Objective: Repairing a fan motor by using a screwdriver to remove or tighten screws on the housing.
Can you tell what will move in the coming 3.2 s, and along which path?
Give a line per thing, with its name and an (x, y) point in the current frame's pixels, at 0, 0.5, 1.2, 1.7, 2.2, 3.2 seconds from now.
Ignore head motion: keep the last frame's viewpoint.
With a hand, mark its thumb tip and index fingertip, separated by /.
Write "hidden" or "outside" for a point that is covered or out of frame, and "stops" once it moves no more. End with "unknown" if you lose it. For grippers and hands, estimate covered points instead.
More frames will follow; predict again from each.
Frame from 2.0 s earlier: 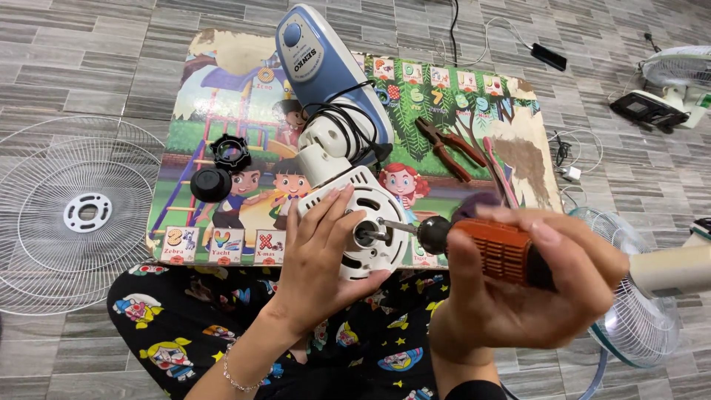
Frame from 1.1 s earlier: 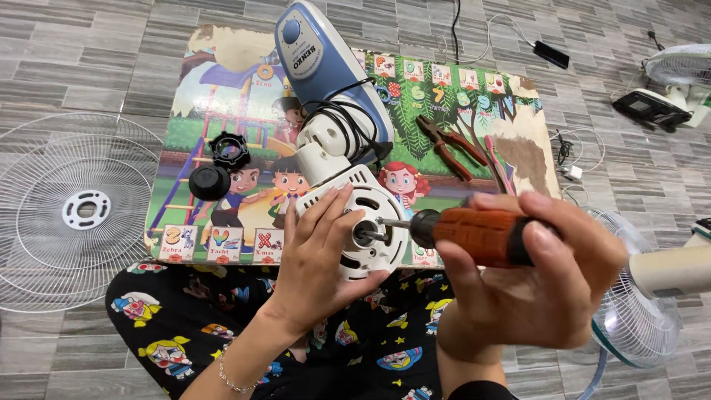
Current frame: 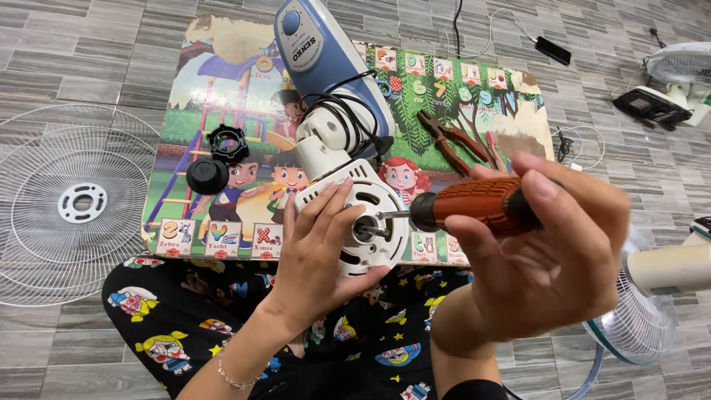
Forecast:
orange-handled screwdriver: (461, 208) (465, 211) (477, 213) (493, 235) (471, 253) (544, 203)
right hand: (454, 218)/(532, 182) (455, 236)/(553, 183) (470, 236)/(573, 192) (480, 251)/(572, 223) (493, 295)/(523, 239) (646, 224)/(638, 205)

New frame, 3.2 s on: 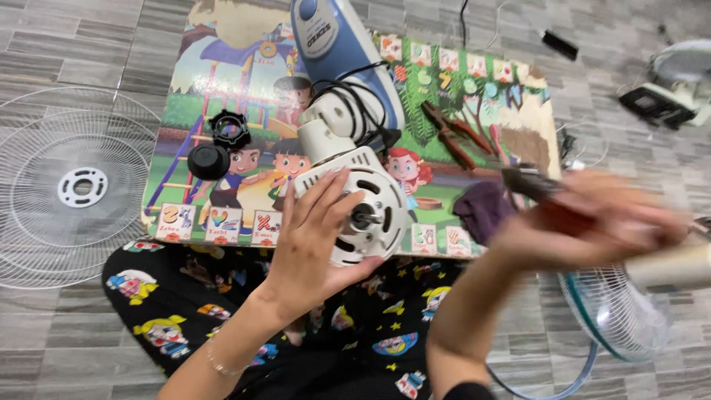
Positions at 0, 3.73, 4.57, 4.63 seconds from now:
orange-handled screwdriver: (550, 200) (402, 202) stops
white fan motor with blue stand: (342, 167) (355, 179) (352, 168) (352, 167)
left hand: (380, 258)/(361, 194) (372, 271)/(346, 217) (370, 263)/(348, 212) (371, 263)/(348, 213)

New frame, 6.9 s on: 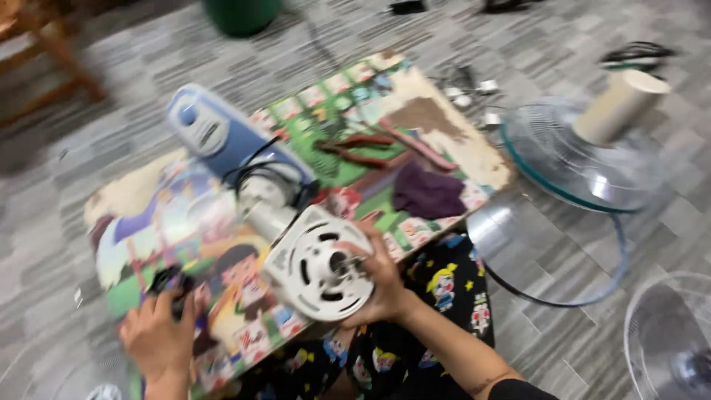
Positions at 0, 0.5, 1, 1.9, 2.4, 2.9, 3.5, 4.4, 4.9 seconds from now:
white fan motor with blue stand: (291, 231) (286, 231) (269, 241) (265, 252) stops
left hand: (189, 298)/(173, 297) (187, 300)/(175, 295) (186, 300)/(183, 295) (293, 300)/(285, 300) (290, 297)/(282, 302) (283, 292)/(279, 301) (283, 297)/(280, 301) (276, 300)/(282, 298) (268, 294)/(277, 301)
right hand: (333, 317)/(334, 244) (326, 320)/(327, 245) (317, 325)/(308, 253) (305, 333)/(304, 259) (301, 335)/(302, 260) (301, 335)/(302, 258) (301, 336)/(304, 259) (298, 338)/(306, 261) (297, 338)/(305, 265)

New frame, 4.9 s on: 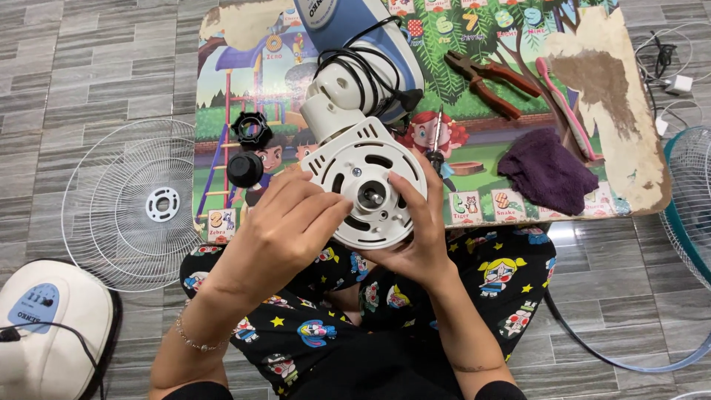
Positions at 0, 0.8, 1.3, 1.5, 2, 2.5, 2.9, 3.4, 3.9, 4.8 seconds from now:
left hand: (342, 189)/(347, 199) (348, 176)/(340, 158) (358, 185)/(349, 165) (360, 188)/(349, 167) (362, 190)/(352, 172) (364, 197)/(356, 177) (362, 196)/(353, 183) (350, 212)/(354, 208) (346, 217)/(353, 215) (350, 231)/(359, 214)
right hand: (345, 238)/(388, 175) (373, 227)/(356, 151) (376, 195)/(355, 168) (374, 214)/(356, 174) (363, 207)/(369, 211) (367, 206)/(374, 214) (367, 209)/(375, 215) (369, 208)/(374, 210) (368, 205)/(370, 209) (368, 201)/(371, 209)

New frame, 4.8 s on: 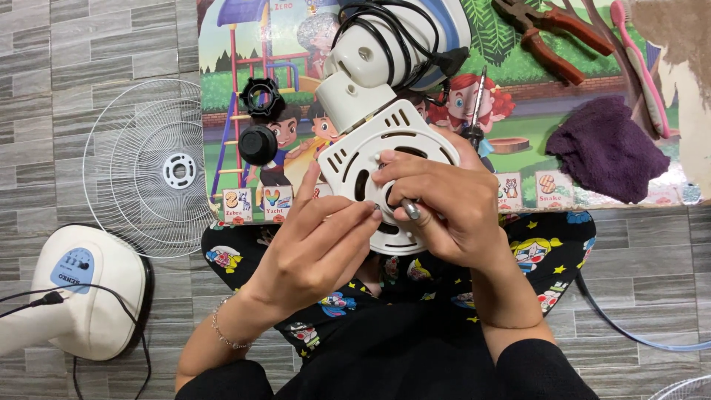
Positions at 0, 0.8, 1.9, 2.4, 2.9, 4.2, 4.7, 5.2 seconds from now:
orange-handled screwdriver: (472, 130) (472, 130) (472, 130) (482, 120) (633, 266) (563, 269) (581, 268) (581, 260)
white fan motor with blue stand: (370, 122) (370, 127) (359, 111) (344, 124) (345, 149) (339, 153) (385, 122) (374, 118)
small silver screw: hidden hidden hidden hidden (350, 208) (350, 208) (395, 197) (388, 195)
left hand: (368, 231)/(378, 214) (366, 231)/(376, 219) (420, 240)/(457, 172) (368, 201)/(459, 163) (236, 149)/(399, 42) (241, 200)/(349, 130) (405, 211)/(389, 191) (399, 203)/(386, 192)
right hand: (391, 205)/(393, 210) (391, 206)/(393, 211) (499, 185)/(505, 174) (478, 191)/(469, 176) (693, 239)/(675, 238) outside/(656, 274) (698, 349)/(695, 275) (700, 371)/(684, 293)

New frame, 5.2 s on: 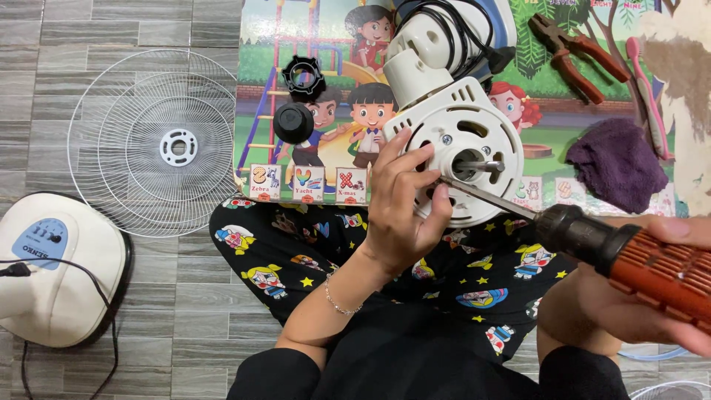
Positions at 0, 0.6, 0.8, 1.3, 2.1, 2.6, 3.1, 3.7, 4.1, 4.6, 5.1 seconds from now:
orange-handled screwdriver: (605, 244) (613, 244) (613, 236) (612, 229) (603, 233) (593, 250) (601, 260) hidden hidden hidden hidden
white fan motor with blue stand: (433, 106) (435, 102) (434, 101) (434, 99) (432, 99) (433, 96) (437, 93) (433, 91) (441, 93) stops
small silver screw: (442, 178) (444, 177) (442, 177) (437, 173) (436, 175) (439, 172) (442, 173) (443, 188) (445, 208) (449, 220) (446, 222)
left hand: (444, 188)/(437, 175) (442, 185)/(441, 175) (438, 183)/(439, 173) (433, 180)/(428, 171) (431, 182)/(432, 167) (432, 180)/(433, 164) (435, 180)/(437, 163) (439, 183)/(443, 163) (442, 188)/(426, 147) (449, 191)/(430, 151) (448, 193)/(433, 153)
right hand: (698, 339)/(681, 276) (708, 347)/(677, 262) outside/(683, 247) outside/(677, 236) (706, 347)/(673, 241) (671, 341)/outside (689, 245)/(603, 263) (490, 336)/(532, 280) (625, 222)/(652, 171) (619, 252)/(695, 165) (538, 223)/(707, 120)

